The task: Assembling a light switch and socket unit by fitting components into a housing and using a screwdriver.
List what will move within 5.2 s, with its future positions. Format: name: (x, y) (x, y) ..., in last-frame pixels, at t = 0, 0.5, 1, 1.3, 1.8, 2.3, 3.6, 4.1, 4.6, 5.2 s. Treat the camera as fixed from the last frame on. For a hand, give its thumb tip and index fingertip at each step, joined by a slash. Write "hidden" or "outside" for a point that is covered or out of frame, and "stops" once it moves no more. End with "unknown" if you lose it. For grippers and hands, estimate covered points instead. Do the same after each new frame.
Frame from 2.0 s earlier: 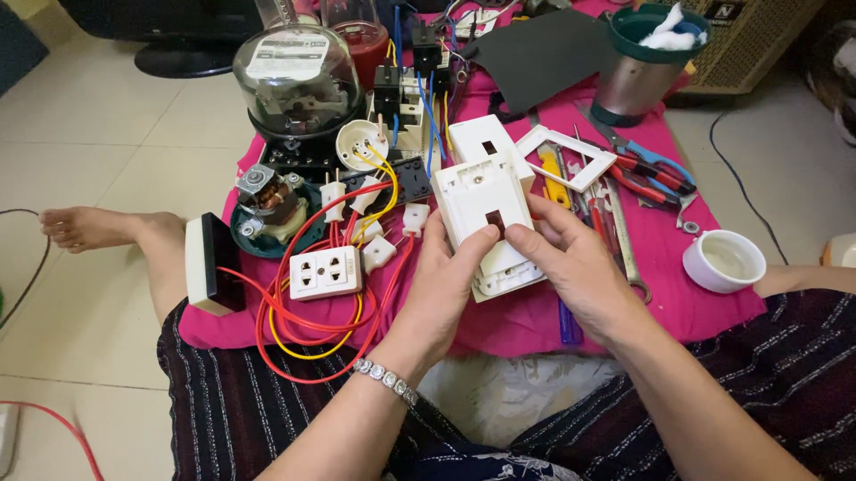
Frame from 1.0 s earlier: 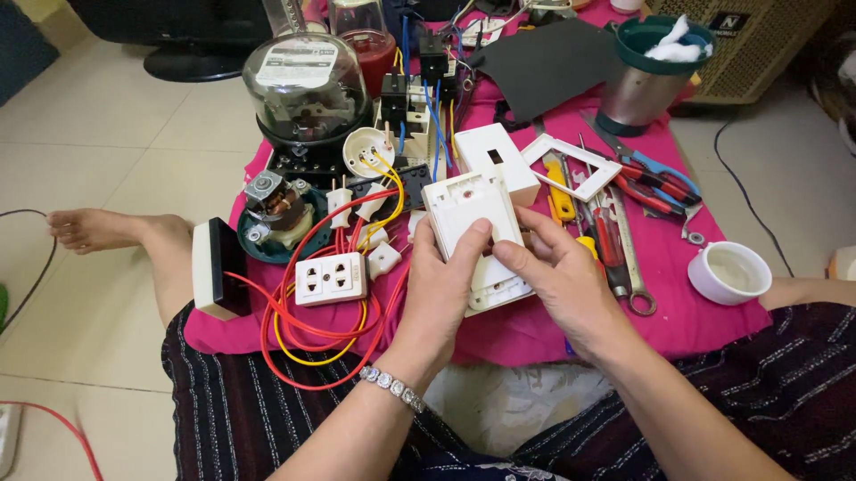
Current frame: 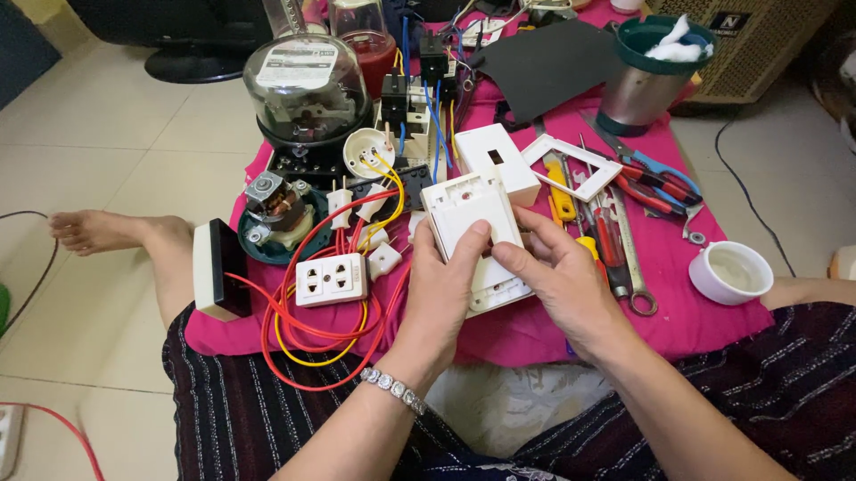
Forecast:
white switch box with faceplate: (476, 240) (475, 242) (474, 242) (474, 243) (472, 244) (473, 244) (472, 243) (443, 243) (439, 252) (439, 255)
red dish of screws: hidden hidden (523, 235) (523, 235) (523, 235) (523, 235) (523, 235) (523, 235) (516, 267) (517, 272)
left hand: (493, 220)/(462, 213) (489, 221)/(464, 217) (489, 220)/(461, 216) (490, 221)/(462, 216) (486, 225)/(461, 222) (486, 224)/(462, 223) (483, 223)/(460, 219) (446, 217)/(427, 221) (447, 229)/(426, 233) (450, 231)/(428, 238)
right hand: (492, 250)/(503, 206) (490, 251)/(499, 208) (488, 252)/(497, 209) (485, 252)/(495, 209) (484, 255)/(495, 212) (483, 252)/(495, 208) (483, 254)/(494, 211) (585, 231)/(586, 220) (560, 252)/(554, 240) (568, 245)/(550, 242)

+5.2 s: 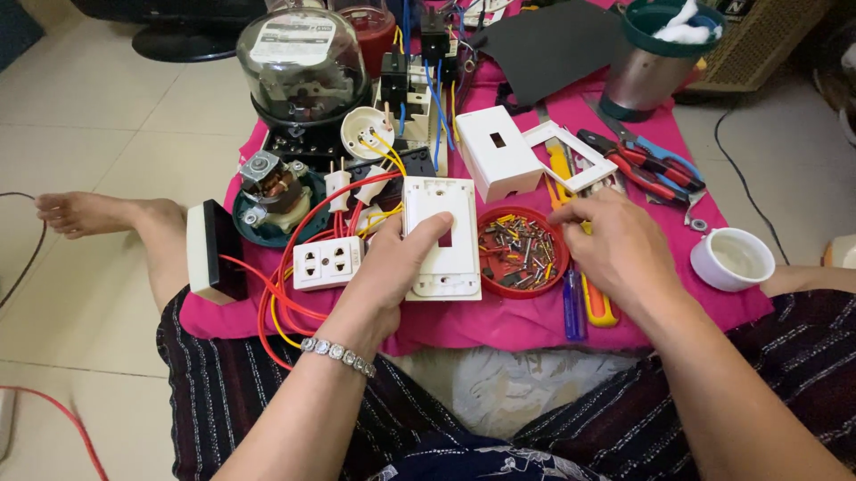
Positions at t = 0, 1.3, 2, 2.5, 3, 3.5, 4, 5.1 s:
white switch box with faceplate: (440, 238) (445, 244) (473, 226) (473, 218) (471, 201) (476, 196) (490, 197) (488, 197)
small metal screw: hidden hidden (536, 171) (500, 183) (498, 183) (504, 187) (520, 199) (521, 195)
left hand: (453, 213)/(429, 221) (464, 222)/(432, 224) (489, 212)/(463, 195) (504, 222)/(456, 190) (492, 222)/(447, 180) (494, 220)/(451, 179) (508, 221)/(470, 176) (506, 221)/(469, 176)
right hand: (571, 229)/(553, 226) (534, 271)/(536, 277) (559, 180)/(555, 164) (511, 193)/(513, 186) (519, 191)/(518, 187) (513, 199)/(514, 190) (524, 199)/(520, 210) (523, 204)/(522, 218)

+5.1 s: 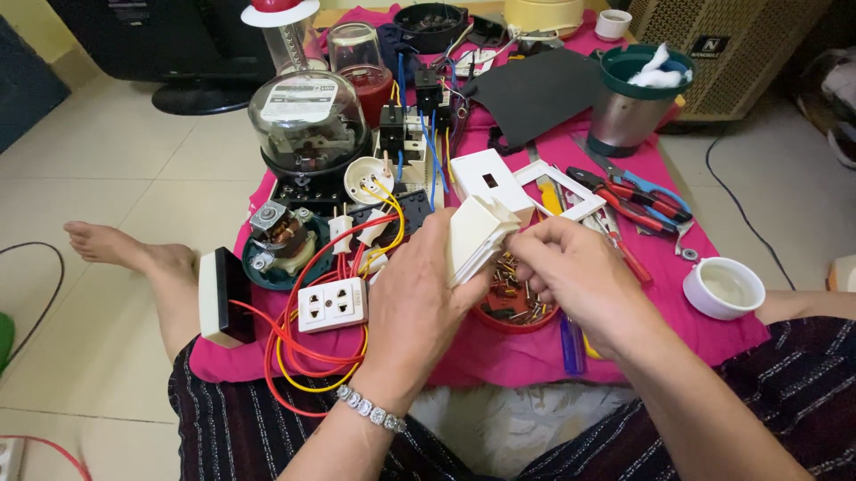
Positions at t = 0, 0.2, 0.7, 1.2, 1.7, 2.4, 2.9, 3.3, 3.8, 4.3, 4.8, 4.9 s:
small metal screw: (510, 237) (508, 238) (504, 240) (500, 242) (492, 236) (501, 242) (499, 239) (488, 238) (499, 238) stops
right hand: (512, 246)/(513, 257) (506, 263)/(516, 252) (514, 251)/(507, 263) (507, 257)/(505, 272) (502, 236)/(496, 265) (503, 233)/(498, 258) (501, 236)/(520, 258) (495, 253)/(502, 269) (509, 226)/(493, 259) (501, 239)/(513, 259) (500, 247)/(502, 267) (510, 245)/(498, 268)

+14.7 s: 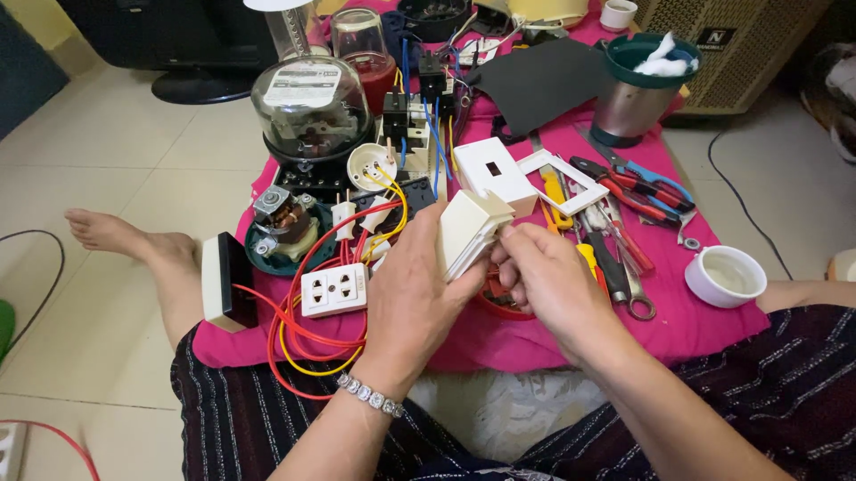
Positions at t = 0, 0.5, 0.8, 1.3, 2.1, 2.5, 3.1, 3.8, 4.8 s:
white switch box with faceplate: (472, 234) (470, 234) (472, 235) (473, 233) (472, 231) (475, 234) (473, 235) (441, 241) (469, 214)
small metal screw: (499, 231) (495, 231) (499, 232) (497, 232) (496, 230) (503, 234) (499, 232) (426, 196) (426, 205)
left hand: (488, 259)/(450, 209) (487, 262)/(449, 209) (487, 261)/(451, 209) (487, 259)/(450, 205) (487, 260)/(450, 206) (488, 263)/(453, 207) (489, 262)/(453, 208) (443, 218)/(423, 222) (449, 214)/(432, 221)
right hand: (508, 231)/(493, 257) (500, 237)/(494, 254) (510, 228)/(493, 252) (506, 236)/(499, 264) (503, 235)/(504, 269) (508, 233)/(494, 251) (505, 229)/(492, 256) (499, 230)/(498, 238) (502, 238)/(501, 215)

